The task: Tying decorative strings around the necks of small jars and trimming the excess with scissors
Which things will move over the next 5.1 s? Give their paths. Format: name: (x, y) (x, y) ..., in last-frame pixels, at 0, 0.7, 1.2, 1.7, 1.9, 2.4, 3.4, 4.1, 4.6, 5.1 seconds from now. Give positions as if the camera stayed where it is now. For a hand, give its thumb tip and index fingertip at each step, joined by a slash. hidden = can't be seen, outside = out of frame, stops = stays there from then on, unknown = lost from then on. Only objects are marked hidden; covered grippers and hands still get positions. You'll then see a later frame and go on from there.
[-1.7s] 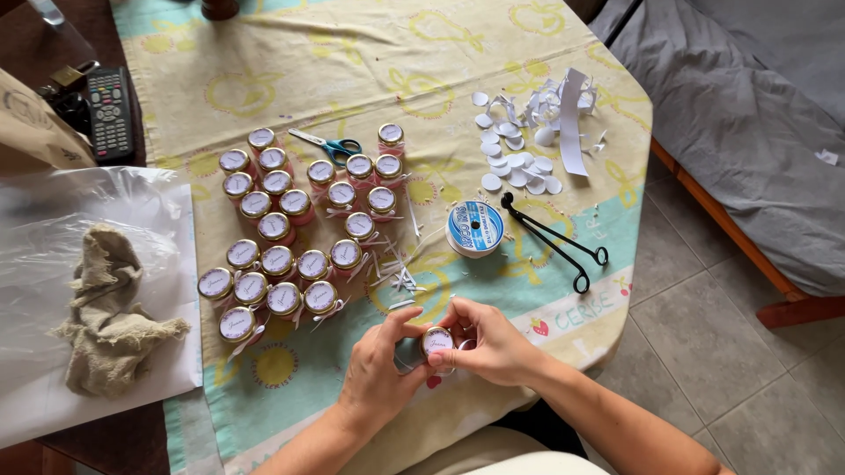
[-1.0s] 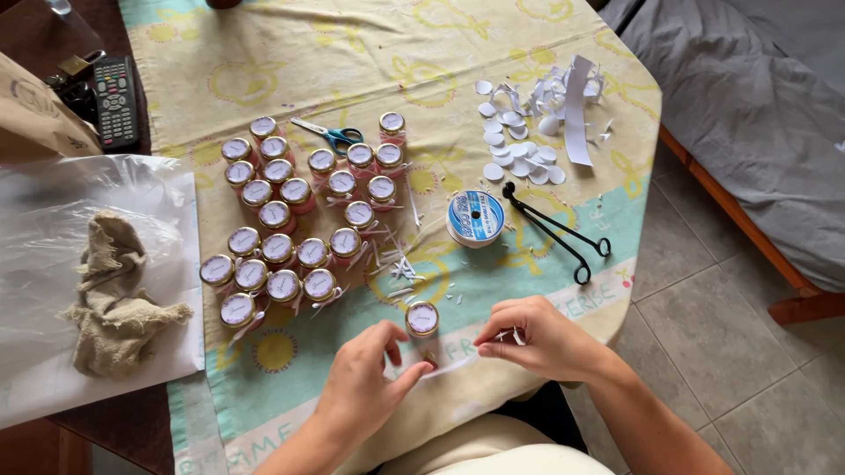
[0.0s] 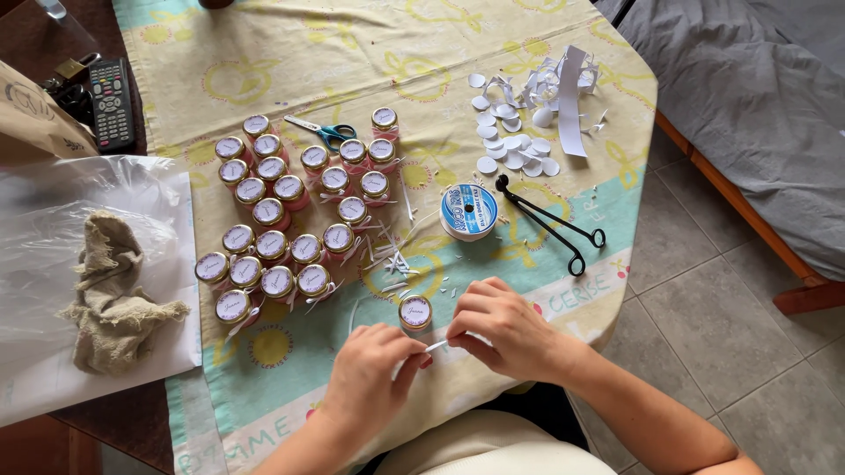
thin white ribbon piece: (436, 346) (412, 293) (418, 301) (427, 361) (425, 360) (423, 351) (429, 365) (427, 337) (427, 335) (421, 341)
left hand: (429, 355)/(422, 357) (371, 311)/(377, 312) (376, 330)/(375, 337) (422, 362)/(419, 377) (427, 363)/(427, 374) (427, 349)/(434, 361) (451, 391)/(442, 417) (417, 337)/(422, 332) (415, 344)/(421, 342) (414, 344)/(412, 328)
right hand: (448, 335)/(452, 337) (449, 289)/(460, 291) (458, 322)/(468, 321) (424, 376)/(438, 378) (422, 383)/(439, 385) (437, 307)/(416, 297) (419, 342)/(430, 344) (432, 347)/(433, 350) (429, 350)/(425, 343) (422, 345)/(427, 350)

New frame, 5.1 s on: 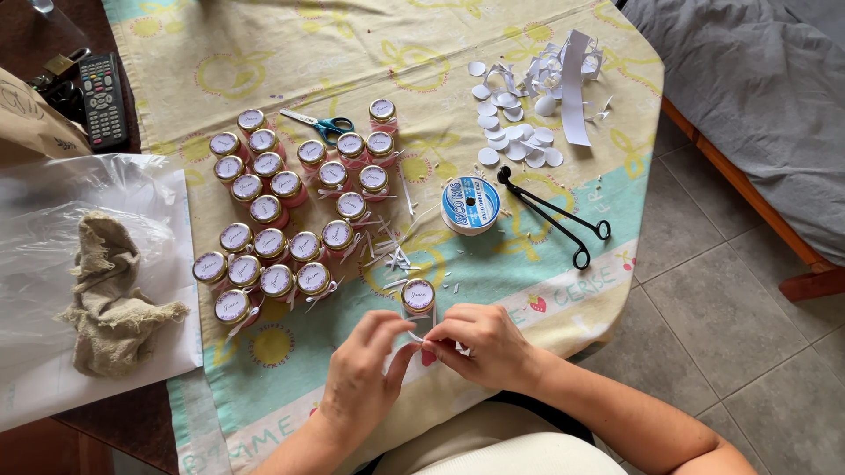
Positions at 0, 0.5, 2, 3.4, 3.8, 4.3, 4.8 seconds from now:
small pink jar with gold lid: (419, 301) (419, 301) (429, 302) (441, 327) (416, 316) (412, 298) (421, 289)
thin white ribbon piece: (421, 339) (419, 339) (437, 322) (437, 326) (405, 329) (416, 311) (427, 289)
left hand: (415, 342)/(412, 326) (418, 346)/(407, 334) (426, 348)/(435, 355) (393, 350)/(412, 350) (384, 350)/(396, 347) (409, 310)/(415, 275) (405, 304)/(405, 267)
right hand: (423, 343)/(427, 349) (427, 344)/(432, 346) (439, 335)/(442, 341) (462, 296)/(460, 301) (409, 281)/(418, 278) (465, 300)/(459, 284) (424, 314)/(440, 282)

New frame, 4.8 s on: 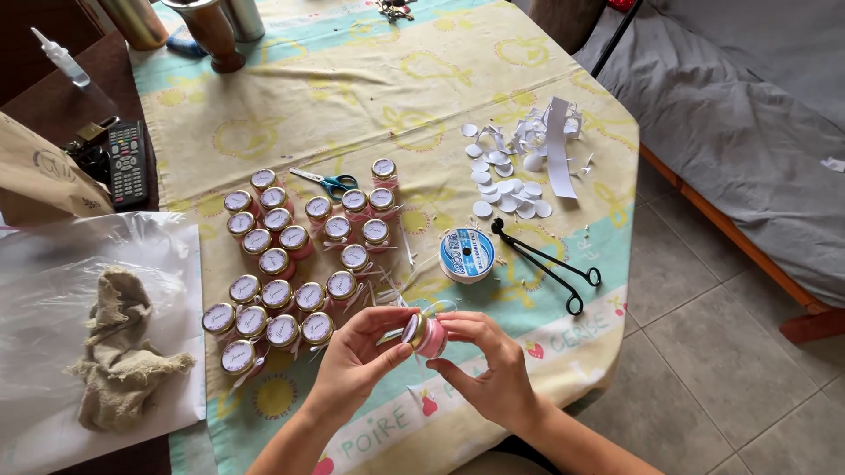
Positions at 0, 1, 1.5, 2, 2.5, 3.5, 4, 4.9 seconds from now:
small pink jar with gold lid: (425, 335) (436, 356) (443, 359) (443, 363) (436, 364) (441, 364) (438, 364) (432, 358)
thin white ribbon piece: (432, 335) (443, 361) (446, 358) (455, 357) (449, 358) (445, 348) (441, 357) (429, 346)
left hand: (410, 350)/(409, 313) (424, 359)/(425, 353) (428, 360)/(430, 354) (433, 356)/(434, 352) (429, 356)/(431, 350) (439, 359)/(436, 358) (435, 357)/(431, 364) (424, 352)/(419, 345)
right hand: (429, 360)/(443, 328) (444, 359)/(442, 364) (455, 364)/(458, 355) (465, 359)/(460, 351) (465, 359)/(466, 364) (455, 307)/(450, 345) (444, 364)/(444, 365) (427, 350)/(434, 350)

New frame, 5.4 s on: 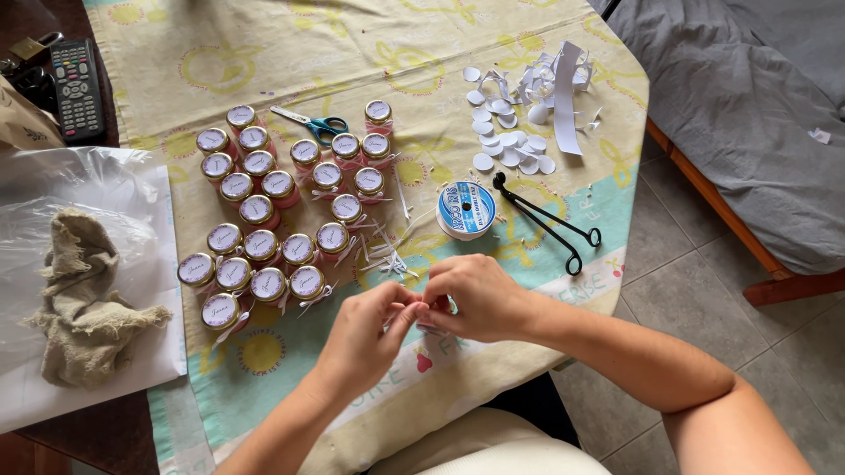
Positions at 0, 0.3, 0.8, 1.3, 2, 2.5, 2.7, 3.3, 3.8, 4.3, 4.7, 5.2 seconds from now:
thin white ribbon piece: (424, 307) (428, 310) (428, 308) (431, 315) (440, 314) (437, 312) (436, 312) (436, 311) (434, 314) (431, 313) stops
left hand: (423, 309)/(421, 310) (422, 315)/(423, 315) (438, 323)/(423, 310) (425, 300)/(422, 311) (434, 308)/(429, 311) (431, 308)/(425, 311) (433, 309)/(427, 308) (431, 308)/(426, 310) (406, 320)/(410, 322) (415, 323)/(414, 320) (421, 317)/(414, 328) (421, 314)/(417, 323)
right hand: (414, 312)/(432, 313) (426, 307)/(431, 312) (428, 308)/(435, 314) (429, 312)/(437, 314) (436, 311)/(443, 311) (436, 311)/(434, 309) (437, 309)/(440, 310) (438, 307)/(442, 310) (464, 309)/(467, 309) (443, 340)/(436, 303) (444, 331)/(426, 287) (425, 296)/(438, 300)

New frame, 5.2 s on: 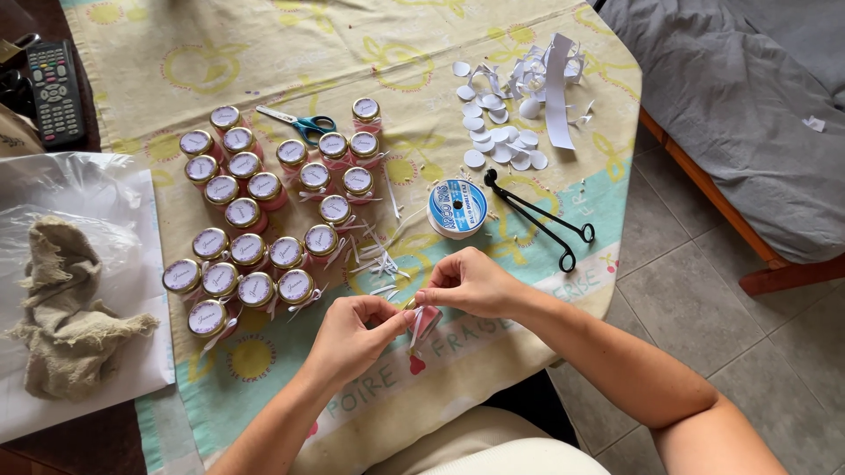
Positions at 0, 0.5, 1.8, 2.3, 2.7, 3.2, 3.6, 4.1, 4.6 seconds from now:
small pink jar with gold lid: (422, 319) (424, 320) (417, 325) (405, 313) (403, 315) (400, 312) (397, 301) (403, 310) (408, 335)
thin white ribbon piece: (416, 315) (419, 316) (413, 315) (406, 310) (405, 311) (401, 307) (401, 300) (402, 306) (414, 336)
left hand: (412, 317)/(408, 325) (414, 315)/(410, 323) (419, 329)/(406, 293) (412, 331)/(402, 297) (412, 332)/(399, 297) (412, 328)/(401, 295) (402, 317)/(391, 286) (403, 324)/(396, 294) (414, 350)/(402, 310)
right hand: (416, 298)/(430, 302) (406, 308)/(415, 309) (413, 334)/(401, 309) (412, 328)/(407, 306) (413, 309)/(418, 316) (416, 302)/(419, 304) (402, 323)/(416, 330) (409, 340)/(426, 343) (423, 324)/(414, 312)

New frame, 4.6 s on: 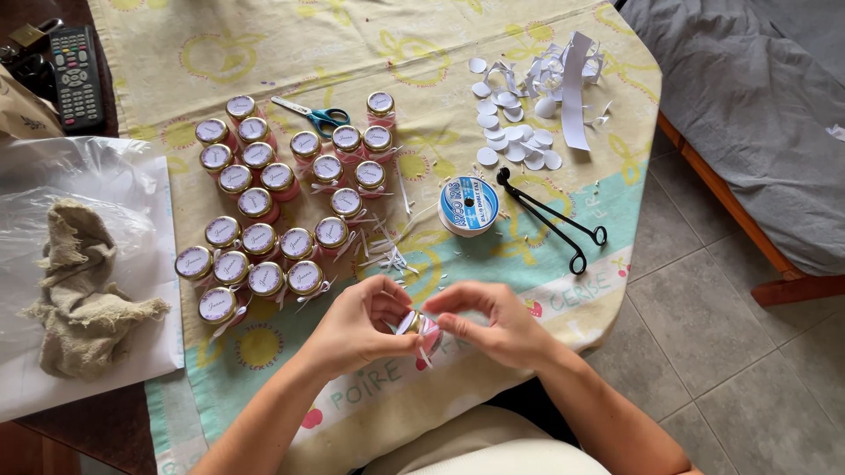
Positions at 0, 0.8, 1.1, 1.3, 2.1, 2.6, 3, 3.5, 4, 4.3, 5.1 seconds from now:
small pink jar with gold lid: (419, 331) (425, 309) (429, 310) (429, 309) (429, 302) (427, 304) (420, 305) (406, 294) (401, 282) (389, 280) (385, 283)
thin white ribbon piece: (424, 332) (426, 310) (432, 318) (431, 320) (432, 322) (430, 326) (432, 312) (414, 290) (403, 279) (391, 279) (388, 284)
black wick trimmer scissors: (549, 218) (549, 218) (549, 218) (549, 218) (549, 218) (549, 218) (549, 218) (549, 218) (552, 218) (557, 221) (484, 321)
left hand: (424, 347)/(412, 306) (431, 329)/(414, 327) (423, 320)/(418, 316) (424, 321)/(417, 316) (420, 317)/(420, 312) (419, 319)/(417, 324) (428, 325)/(411, 282) (407, 304)/(399, 274) (399, 296)/(394, 271) (397, 302)/(382, 264) (396, 304)/(374, 267)
right hand: (434, 321)/(425, 309) (438, 323)/(438, 289) (445, 327)/(435, 300) (438, 335)/(441, 306) (441, 320)/(441, 316) (442, 320)/(443, 319) (434, 333)/(435, 308) (433, 284)/(436, 275) (587, 259)/(580, 227) (584, 269)/(587, 247) (536, 375)/(515, 329)

